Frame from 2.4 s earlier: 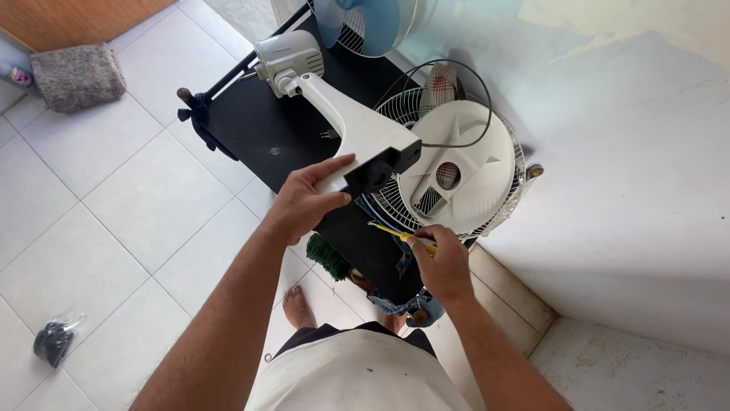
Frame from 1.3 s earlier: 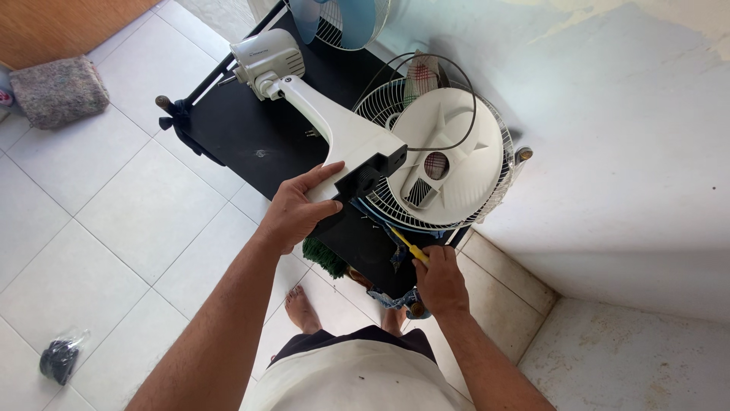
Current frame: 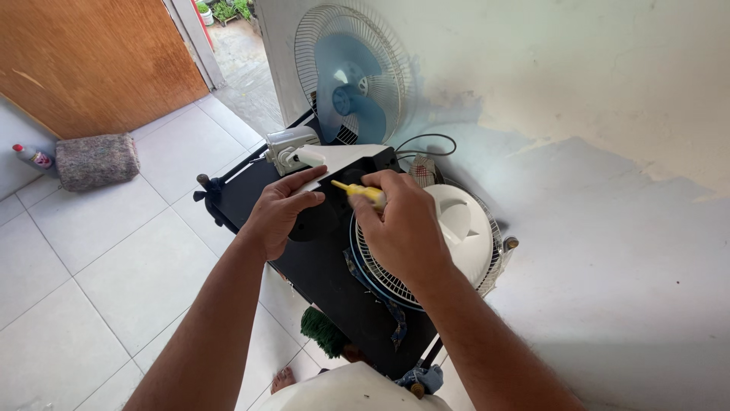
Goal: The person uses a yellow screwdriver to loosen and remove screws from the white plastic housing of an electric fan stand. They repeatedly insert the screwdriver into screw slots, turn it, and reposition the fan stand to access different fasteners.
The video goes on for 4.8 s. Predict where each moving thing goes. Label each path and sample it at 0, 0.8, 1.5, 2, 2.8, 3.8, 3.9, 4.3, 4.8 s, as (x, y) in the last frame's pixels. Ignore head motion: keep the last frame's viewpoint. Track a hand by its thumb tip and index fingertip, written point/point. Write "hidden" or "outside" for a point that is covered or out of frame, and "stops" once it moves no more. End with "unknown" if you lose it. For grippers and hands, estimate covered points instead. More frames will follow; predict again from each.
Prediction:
white fan stand with motor and black base plate: (331, 167) (332, 162) (335, 163) (335, 160) (325, 162) (302, 167) stops
yellow screwdriver: (359, 191) (363, 184) (365, 194) (365, 194) (357, 186) (358, 173) (353, 173) (329, 180) (316, 184)
left hand: (322, 196)/(324, 169) (329, 198)/(329, 170) (328, 199)/(328, 170) (328, 198)/(328, 169) (310, 189)/(313, 161) (271, 177)/(280, 157) (267, 178)/(276, 158) (267, 182)/(275, 163) (275, 184)/(280, 163)
right hand: (350, 190)/(365, 175) (366, 190)/(369, 176) (362, 199)/(372, 180) (369, 203)/(380, 201) (357, 196)/(364, 181) (362, 179)/(375, 162) (357, 181)/(370, 163) (326, 188)/(338, 167) (311, 195)/(323, 171)

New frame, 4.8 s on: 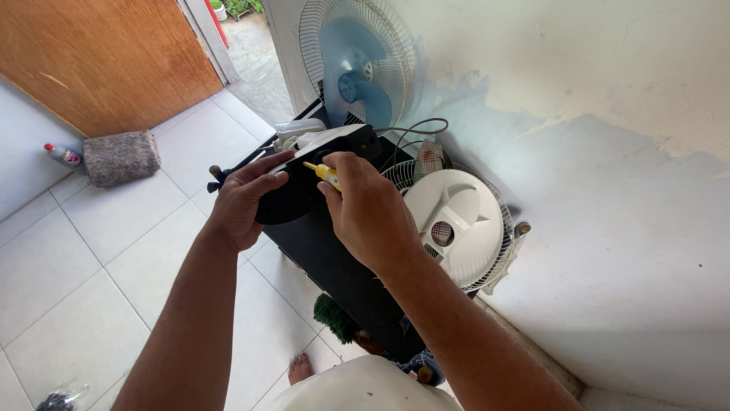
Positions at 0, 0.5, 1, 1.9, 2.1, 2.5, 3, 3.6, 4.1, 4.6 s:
white fan stand with motor and black base plate: (308, 154) (307, 151) (311, 153) (317, 154) (315, 155) (314, 157) (316, 158) (310, 161) (321, 159) (358, 189)
yellow screwdriver: (324, 172) (323, 168) (319, 170) (309, 173) (335, 178) (333, 175) (328, 181) (364, 213) (388, 233) (417, 286)
left hand: (285, 175)/(290, 155) (285, 176)/(291, 154) (290, 180)/(296, 158) (299, 182)/(303, 161) (296, 181)/(300, 159) (298, 184)/(302, 161) (298, 186)/(300, 164) (284, 178)/(293, 164) (295, 200)/(297, 180) (351, 261)/(351, 232)
right hand: (319, 183)/(331, 160) (327, 168)/(338, 171) (313, 190)/(305, 175) (333, 194)/(315, 177) (332, 186)/(349, 179) (333, 179)/(350, 164) (330, 192)/(329, 171) (316, 197)/(337, 155) (361, 161)/(370, 154) (429, 268)/(437, 254)

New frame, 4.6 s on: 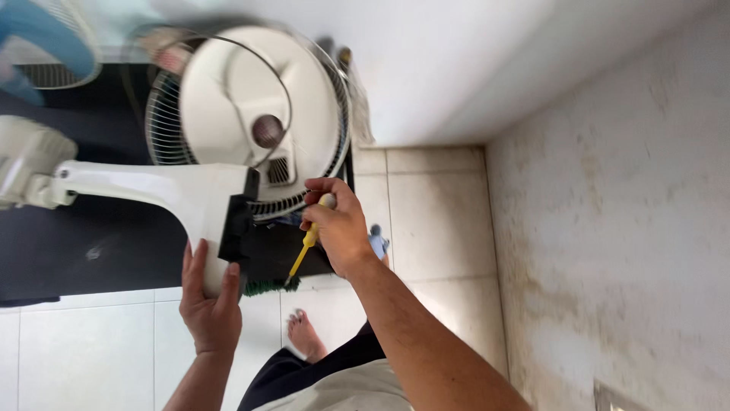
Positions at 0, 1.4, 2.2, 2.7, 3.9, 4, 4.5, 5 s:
white fan stand with motor and black base plate: (177, 192) hidden hidden outside (141, 128) (140, 131) (89, 125) (76, 120)
yellow screwdriver: (310, 237) (406, 184) (348, 157) (320, 159) (275, 140) (266, 138) (218, 97) (162, 82)
left hand: (234, 269)/(207, 244) (341, 196)/(344, 197) (295, 202)/(301, 194) (302, 182)/(310, 181) (177, 130)/(176, 171) (181, 134)/(188, 176) (99, 115)/(148, 165) (98, 116)/(145, 165)
right hand: (306, 213)/(304, 190) (392, 193)/(399, 194) (330, 172)/(330, 176) (308, 177)/(313, 178) (275, 154)/(275, 141) (273, 149)/(271, 138) (222, 103)/(233, 103) (175, 73)/(182, 90)

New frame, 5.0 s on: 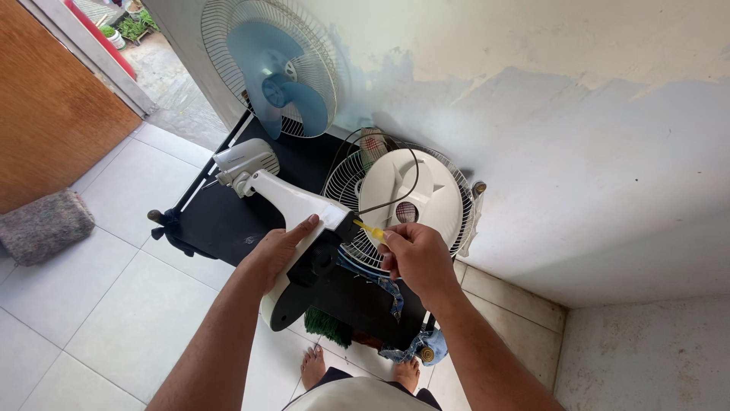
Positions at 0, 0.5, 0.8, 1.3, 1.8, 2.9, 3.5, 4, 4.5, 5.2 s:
yellow screwdriver: (373, 232) (373, 229) (376, 231) (378, 226) (379, 228) (385, 221) stops
left hand: (315, 218)/(311, 246) (311, 217)/(309, 245) (312, 217)/(310, 247) (311, 214)/(311, 244) (312, 213)/(314, 244) (318, 210)/(319, 241) (318, 206)/(318, 237) stops
right hand: (386, 234)/(380, 239) (376, 235)/(376, 222) (386, 220)/(381, 228) (386, 219)/(382, 219) (374, 237)/(379, 214) (384, 227)/(392, 210) (391, 216)/(394, 217) (387, 219)/(396, 208) (384, 218)/(394, 202) (393, 218)/(400, 214)

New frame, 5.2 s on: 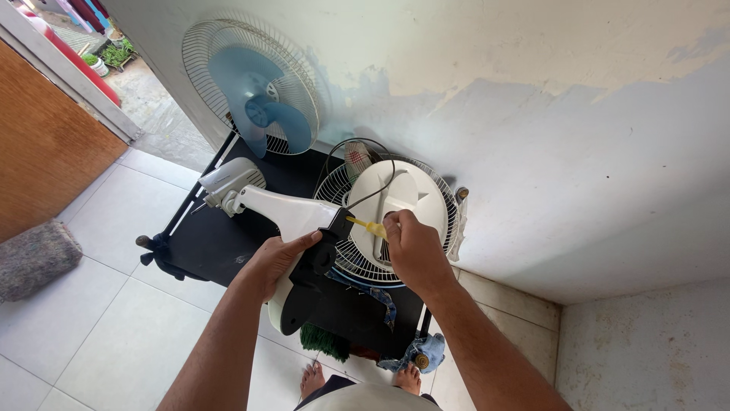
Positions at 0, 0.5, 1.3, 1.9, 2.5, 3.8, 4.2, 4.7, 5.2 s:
right hand: (383, 229)/(390, 225) (384, 226)/(390, 223) (377, 229)/(390, 217) (387, 225)/(394, 222) (375, 230)/(380, 207) (380, 223)/(380, 223) (379, 225)/(386, 225) (379, 219)/(385, 214) (386, 214)/(388, 220)

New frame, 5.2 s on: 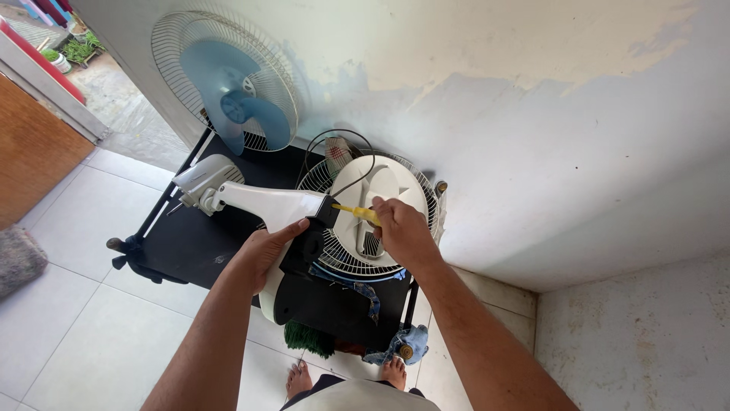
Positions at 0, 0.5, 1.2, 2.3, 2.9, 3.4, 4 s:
white fan stand with motor and black base plate: (274, 208) (274, 205) (273, 203) (272, 202) (243, 216) (230, 220) (250, 219)
yellow screwdriver: (362, 212) (360, 212) (357, 212) (359, 209) (380, 223) (346, 208) (330, 216)
left hand: (305, 224)/(300, 240) (306, 222)/(299, 237) (306, 222)/(299, 235) (301, 219)/(297, 238) (251, 220)/(256, 231) (232, 216)/(231, 232) (266, 231)/(254, 234)
right hand: (372, 207)/(374, 213) (369, 207)/(372, 207) (367, 208)/(369, 207) (362, 213)/(363, 205) (389, 229)/(390, 222) (351, 219)/(355, 206) (339, 209)/(341, 217)

